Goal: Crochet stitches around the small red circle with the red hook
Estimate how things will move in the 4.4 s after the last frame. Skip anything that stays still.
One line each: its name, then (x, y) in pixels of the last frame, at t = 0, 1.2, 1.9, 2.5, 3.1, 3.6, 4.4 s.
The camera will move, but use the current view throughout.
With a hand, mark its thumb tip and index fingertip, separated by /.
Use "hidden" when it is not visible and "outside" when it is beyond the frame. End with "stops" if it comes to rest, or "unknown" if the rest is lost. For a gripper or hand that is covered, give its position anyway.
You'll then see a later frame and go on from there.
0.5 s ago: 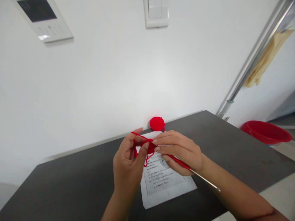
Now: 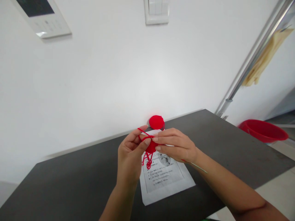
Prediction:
red-handled crochet hook: (184, 160) (185, 159) (179, 146) (180, 154) (177, 151) (173, 153) (171, 154)
small red crocheted circle with yellow stitch marker: (151, 145) (143, 138) (145, 144) (146, 152) (145, 151) (147, 150) (142, 157)
left hand: (151, 137)/(147, 127) (141, 134)/(144, 134) (148, 139)/(148, 133) (150, 147)/(148, 136) (149, 146)/(149, 132) (151, 142)/(147, 125) (148, 151)/(152, 135)
right hand: (160, 151)/(155, 151) (162, 150)/(154, 148) (162, 145)/(155, 144) (161, 155)/(154, 155) (162, 155)/(155, 154) (158, 153)/(151, 150) (155, 155)/(149, 152)

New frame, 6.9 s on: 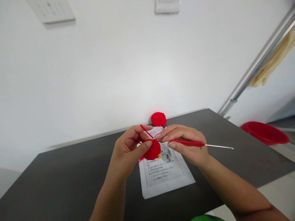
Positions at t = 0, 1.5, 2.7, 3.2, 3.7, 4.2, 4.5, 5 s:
red-handled crochet hook: (189, 144) (182, 153) (191, 136) (187, 152) (181, 149) (183, 153) (183, 151) (193, 153)
small red crocheted circle with yellow stitch marker: (152, 150) (154, 144) (149, 142) (152, 149) (155, 143) (153, 148) (152, 150) (140, 148)
left hand: (152, 140)/(151, 130) (153, 137)/(150, 124) (150, 138)/(149, 138) (156, 142)/(156, 128) (160, 140)/(157, 122) (160, 144)/(162, 129) (159, 144)/(163, 131) (147, 143)/(156, 130)
right hand: (166, 145)/(163, 144) (161, 146)/(156, 144) (167, 137)/(168, 140) (166, 151)/(159, 149) (162, 144)/(158, 144) (161, 148)/(160, 145) (161, 149)/(160, 147) (168, 153)/(165, 153)

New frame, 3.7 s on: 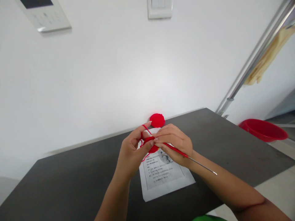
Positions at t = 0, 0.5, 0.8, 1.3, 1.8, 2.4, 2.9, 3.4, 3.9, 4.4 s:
red-handled crochet hook: (176, 150) (178, 155) (178, 153) (187, 154) (191, 151) (185, 144) stops
small red crocheted circle with yellow stitch marker: (151, 145) (150, 151) (148, 153) (135, 151) (146, 154) (152, 153) stops
left hand: (156, 142)/(153, 125) (156, 146)/(158, 131) (155, 146)/(159, 133) (142, 146)/(151, 133) (153, 148)/(152, 135) (152, 143)/(150, 133) (151, 142)/(150, 132) stops
right hand: (158, 147)/(154, 146) (157, 150)/(155, 147) (157, 152)/(156, 150) (163, 155)/(160, 155) (168, 155)/(164, 154) (165, 147)/(163, 147) stops

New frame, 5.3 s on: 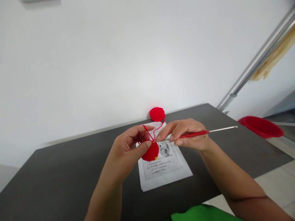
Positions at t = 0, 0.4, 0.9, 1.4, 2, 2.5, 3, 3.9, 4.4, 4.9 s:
red-handled crochet hook: (194, 134) (197, 142) (181, 150) (173, 149) (186, 131) (183, 140) (183, 139) (180, 145) (185, 151) (194, 141)
small red crocheted circle with yellow stitch marker: (150, 151) (150, 148) (151, 139) (152, 132) (147, 130) (150, 140) (148, 139) (147, 144) (139, 142) (136, 141)
left hand: (151, 140)/(153, 129) (151, 138)/(153, 128) (152, 134)/(149, 124) (155, 127)/(151, 118) (145, 126)/(148, 129) (154, 135)/(153, 127) (155, 135)/(153, 120) (155, 140)/(157, 130) (148, 138)/(156, 122) (142, 141)/(150, 129)
right hand: (173, 147)/(172, 147) (169, 146)/(170, 150) (158, 142)/(154, 140) (156, 137)/(155, 137) (163, 129)/(162, 132) (160, 140)/(158, 139) (158, 138)/(159, 140) (158, 145)/(156, 142) (158, 148)/(156, 146) (171, 146)/(167, 146)

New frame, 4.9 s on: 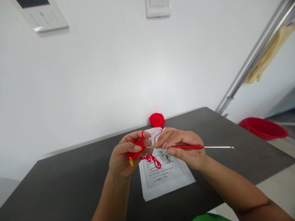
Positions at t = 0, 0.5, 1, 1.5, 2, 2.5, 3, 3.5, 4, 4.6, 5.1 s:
red-handled crochet hook: (188, 147) (187, 153) (188, 138) (186, 139) (192, 143) (184, 156) (185, 164) (176, 147) (186, 134) (185, 146) (178, 147)
small red crocheted circle with yellow stitch marker: (136, 150) (150, 154) (153, 153) (150, 153) (150, 153) (154, 152) (155, 148) (150, 139) (148, 140) (149, 145) (151, 146)
left hand: (142, 149)/(149, 137) (159, 151)/(156, 131) (151, 149)/(152, 134) (150, 146)/(150, 136) (149, 145)/(151, 141) (152, 145)/(157, 142) (160, 141)/(154, 131) (148, 135)/(150, 128) (149, 136)/(149, 136) (152, 138)/(153, 135) (159, 143)/(156, 126)
right hand: (168, 153)/(164, 153) (164, 154)/(160, 155) (169, 142)/(166, 141) (166, 144)/(165, 143) (168, 148)/(170, 151) (160, 150)/(160, 152) (160, 149)/(156, 147) (157, 141)/(155, 141) (163, 137)/(164, 139) (159, 146)/(160, 147) (156, 144)/(156, 144)

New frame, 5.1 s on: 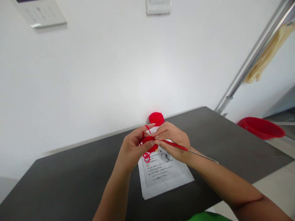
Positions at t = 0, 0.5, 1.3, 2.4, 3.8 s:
red-handled crochet hook: (177, 145) (173, 155) (187, 150) (185, 140) (187, 152)
small red crocheted circle with yellow stitch marker: (150, 144) (147, 146) (137, 148) (149, 148) (149, 147)
left hand: (158, 142)/(155, 125) (156, 143)/(159, 133) (143, 145)/(151, 133) (151, 139)/(149, 132) (148, 142)/(150, 138)
right hand: (155, 142)/(155, 143) (153, 151)/(153, 146) (163, 153)/(162, 153) (164, 143)/(164, 142) (161, 149)/(162, 151)

